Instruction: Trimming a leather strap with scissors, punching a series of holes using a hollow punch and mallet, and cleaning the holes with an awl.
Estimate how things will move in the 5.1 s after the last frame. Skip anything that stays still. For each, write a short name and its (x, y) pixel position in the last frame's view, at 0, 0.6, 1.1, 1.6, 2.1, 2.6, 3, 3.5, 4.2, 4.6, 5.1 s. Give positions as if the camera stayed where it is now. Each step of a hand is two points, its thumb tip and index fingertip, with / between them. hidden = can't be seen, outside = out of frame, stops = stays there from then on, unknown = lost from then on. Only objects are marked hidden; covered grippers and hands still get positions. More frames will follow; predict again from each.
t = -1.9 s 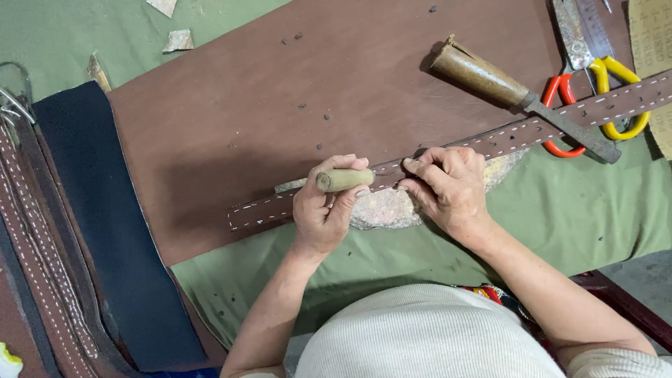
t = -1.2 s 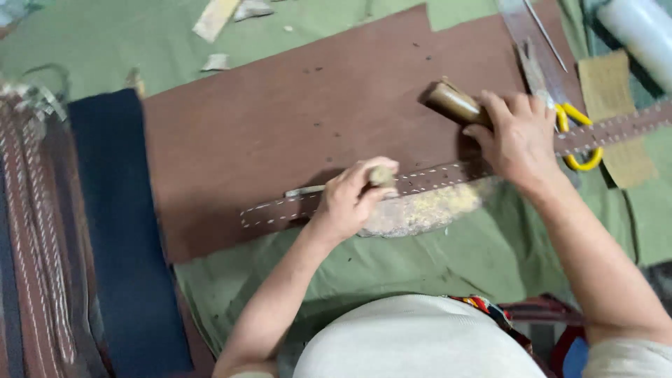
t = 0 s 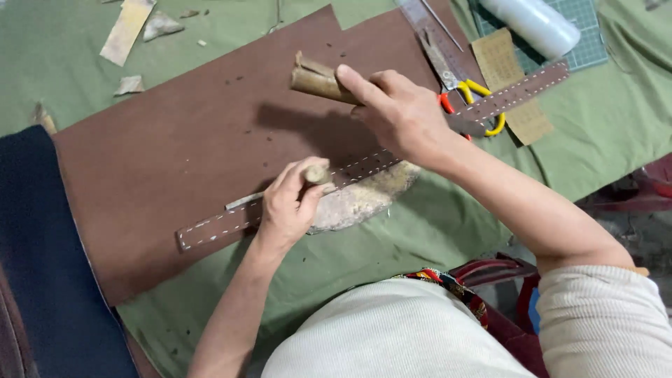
brown leather strap with white stitching: (383, 161) (403, 144) (397, 144) (395, 143) (394, 141) (394, 144) (394, 144) (394, 144) (382, 160) (380, 162) (408, 149)
awl with pale wooden handle: (318, 174) (297, 174) (272, 179) (285, 173) (294, 173) (314, 167) (308, 188) (306, 164) (347, 179) (396, 167) (386, 203)
chisel with thick wooden handle: (383, 100) (396, 100) (396, 100) (396, 100) (396, 100) (394, 94) (380, 149) (370, 105) (383, 82) stops
left hand: (321, 182)/(320, 162) (319, 171)/(293, 167) (260, 179)/(245, 168) (292, 175)/(276, 161) (309, 176)/(292, 161) (329, 174)/(317, 152) (323, 179)/(320, 178) (324, 177)/(314, 164) (340, 187)/(334, 170) (327, 204)/(328, 201) (323, 159)/(332, 165)
right hand: (358, 112)/(347, 74) (348, 182)/(345, 162) (348, 177)/(348, 163) (348, 176)/(348, 163) (348, 177)/(348, 162) (381, 106)/(379, 72) (385, 174)/(386, 109) (369, 127)/(353, 95) (339, 194)/(333, 160) (395, 172)/(389, 153) (402, 202)/(381, 186)

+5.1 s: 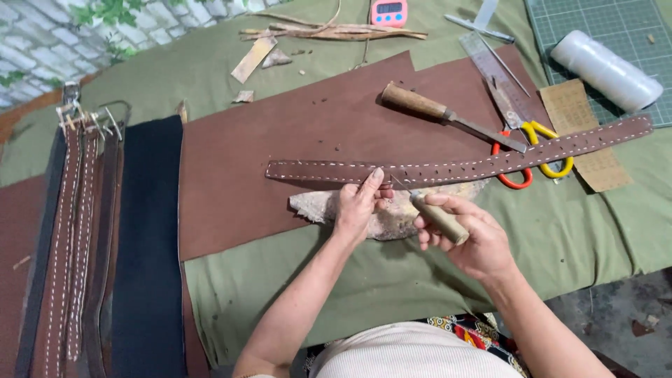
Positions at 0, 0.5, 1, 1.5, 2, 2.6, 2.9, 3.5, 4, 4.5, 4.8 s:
brown leather strap with white stitching: (462, 169) (461, 166) (451, 165) (447, 166) (442, 165) (442, 168) (442, 168) (447, 170) (448, 168) (443, 161) (438, 162)
awl with pale wooden handle: (433, 213) (427, 208) (427, 198) (427, 206) (441, 207) (419, 214) (421, 213) (418, 211) (414, 207) (404, 212) (400, 217)
left hand: (381, 169)/(389, 180) (384, 167)/(387, 178) (381, 166)/(385, 180) (380, 168)/(384, 183) (374, 165)/(384, 184) (373, 168)/(386, 185) (376, 168)/(387, 186) (378, 173)/(387, 188) (379, 174)/(387, 186) (367, 170)/(382, 180) (369, 165)/(386, 181)
right hand: (450, 215)/(430, 197) (433, 213)/(422, 199) (433, 210)/(421, 195) (433, 211)/(426, 195) (437, 219)/(437, 200) (421, 222)/(421, 203) (421, 221)/(421, 201) (414, 223)/(411, 203) (413, 218)/(407, 202) (402, 217)/(402, 196) (399, 220)/(394, 202)

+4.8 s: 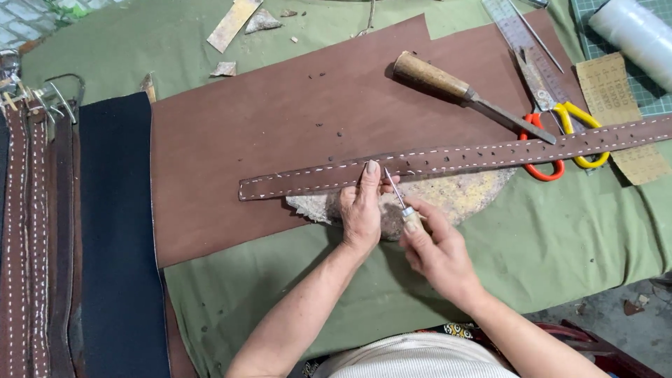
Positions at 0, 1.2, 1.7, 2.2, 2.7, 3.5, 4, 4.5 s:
brown leather strap with white stitching: (462, 159) (455, 167) (454, 170) (460, 170) (457, 171) (447, 178) (443, 183) (434, 163)
awl with pale wooden handle: (412, 219) (407, 220) (407, 224) (417, 221) (413, 224) (422, 225) (413, 236) (444, 215)
left hand: (375, 160)/(394, 177) (376, 167)/(394, 185) (378, 173)/(391, 189) (379, 175)/(394, 187) (376, 170)/(387, 181) (379, 170)/(388, 186) (384, 173)/(388, 190) (357, 158)/(371, 165)
right hand: (411, 223)/(404, 202) (398, 232)/(402, 209) (405, 232)/(399, 208) (414, 230)/(406, 206) (416, 227)/(404, 206) (411, 239)/(421, 212) (419, 225)/(398, 240) (444, 210)/(428, 214)

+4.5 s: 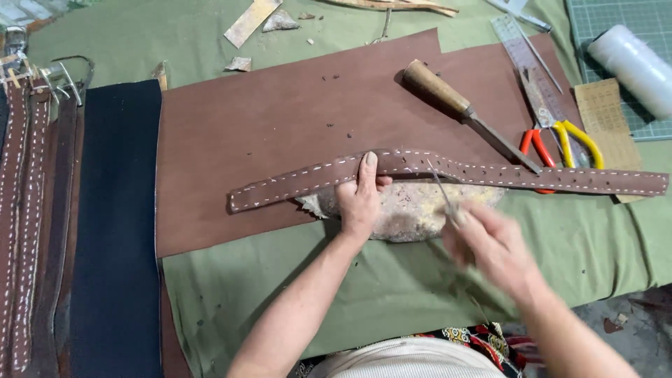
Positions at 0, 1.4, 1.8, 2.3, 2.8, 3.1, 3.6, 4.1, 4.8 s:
brown leather strap with white stitching: (446, 168) (458, 165) (477, 157) (481, 158) (467, 165) (450, 174) (452, 178) (448, 181) (445, 181)
awl with pale wooden handle: (457, 217) (447, 133) stops
scissors with red and yellow handles: (545, 119) (545, 119) (556, 126) (557, 129) (559, 156) (563, 184) (537, 283) (450, 266) (447, 260)
left hand: (372, 158)/(384, 166) (374, 175)/(388, 191) (390, 176)/(404, 189) (396, 180)/(395, 217) (395, 179)/(392, 208) (393, 176)/(399, 186) (399, 179)/(411, 190) (401, 181)/(414, 195) (400, 183)/(415, 202)
right hand: (457, 212)/(440, 216) (644, 154)/(655, 150) (549, 174)/(550, 149) (560, 180)/(572, 142) (575, 203)/(571, 148) (576, 239)/(591, 189) (527, 337)/(547, 269) (480, 270)/(433, 273) (494, 261)/(431, 275)

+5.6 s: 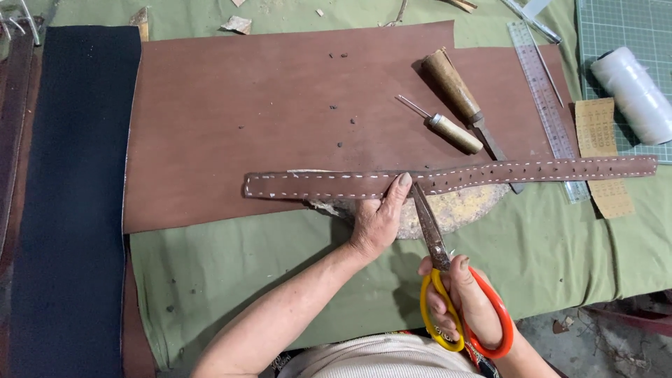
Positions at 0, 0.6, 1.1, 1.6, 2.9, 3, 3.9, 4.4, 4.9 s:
scissors with red and yellow handles: (441, 259) (446, 257) (459, 257) (441, 257) (437, 251) (440, 252) (441, 251) (446, 257) (449, 260)
left hand: (406, 175)/(407, 198) (415, 181)/(420, 188) (417, 179)/(419, 197) (411, 176)/(410, 210) (404, 180)/(413, 173) (404, 174)/(416, 161) (413, 180)/(422, 179) (418, 183)/(426, 181) (415, 191)/(428, 179)
right hand: (464, 254)/(420, 275) (455, 263)/(434, 286) (447, 269)/(464, 285) (433, 268)/(428, 279) (446, 258)/(417, 267) (454, 255)/(421, 268) (446, 266)/(422, 265) (465, 270)/(422, 267) (452, 276)/(427, 274)

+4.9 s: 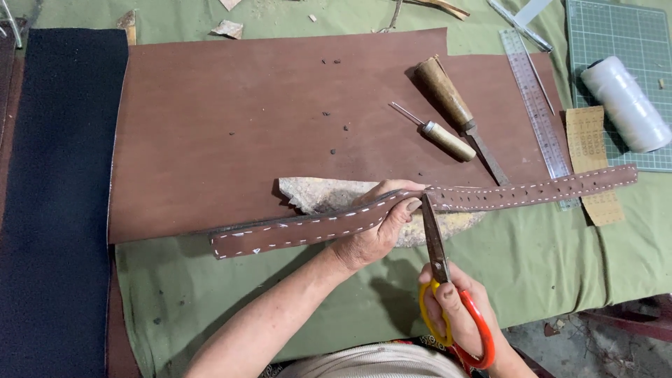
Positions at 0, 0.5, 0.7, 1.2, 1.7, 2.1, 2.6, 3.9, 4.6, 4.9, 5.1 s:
brown leather strap with white stitching: (439, 197) (439, 199) (440, 201) (436, 193) (434, 192) (435, 192) (432, 193) (431, 189) (416, 196) (420, 199) (424, 197)
scissors with red and yellow handles: (440, 270) (445, 271) (438, 270) (430, 261) (425, 257) (427, 257) (424, 260) (418, 253) (419, 264) (427, 267) (431, 268)
left hand: (405, 200)/(419, 188) (409, 201)/(421, 190) (409, 201)/(420, 193) (397, 187)/(408, 180) (394, 184)/(403, 172) (398, 188)/(407, 172) (386, 175)/(399, 174) (382, 174)/(393, 172) (383, 184)/(391, 177) stops
right hand: (443, 286)/(418, 283) (438, 283)/(428, 293) (427, 283)/(427, 296) (444, 267)/(412, 278) (437, 265)/(406, 275) (426, 270)/(412, 278) (441, 275)/(406, 276) (424, 267)/(405, 273) (431, 280)/(402, 281) (458, 277)/(411, 289) (477, 269)/(416, 295)

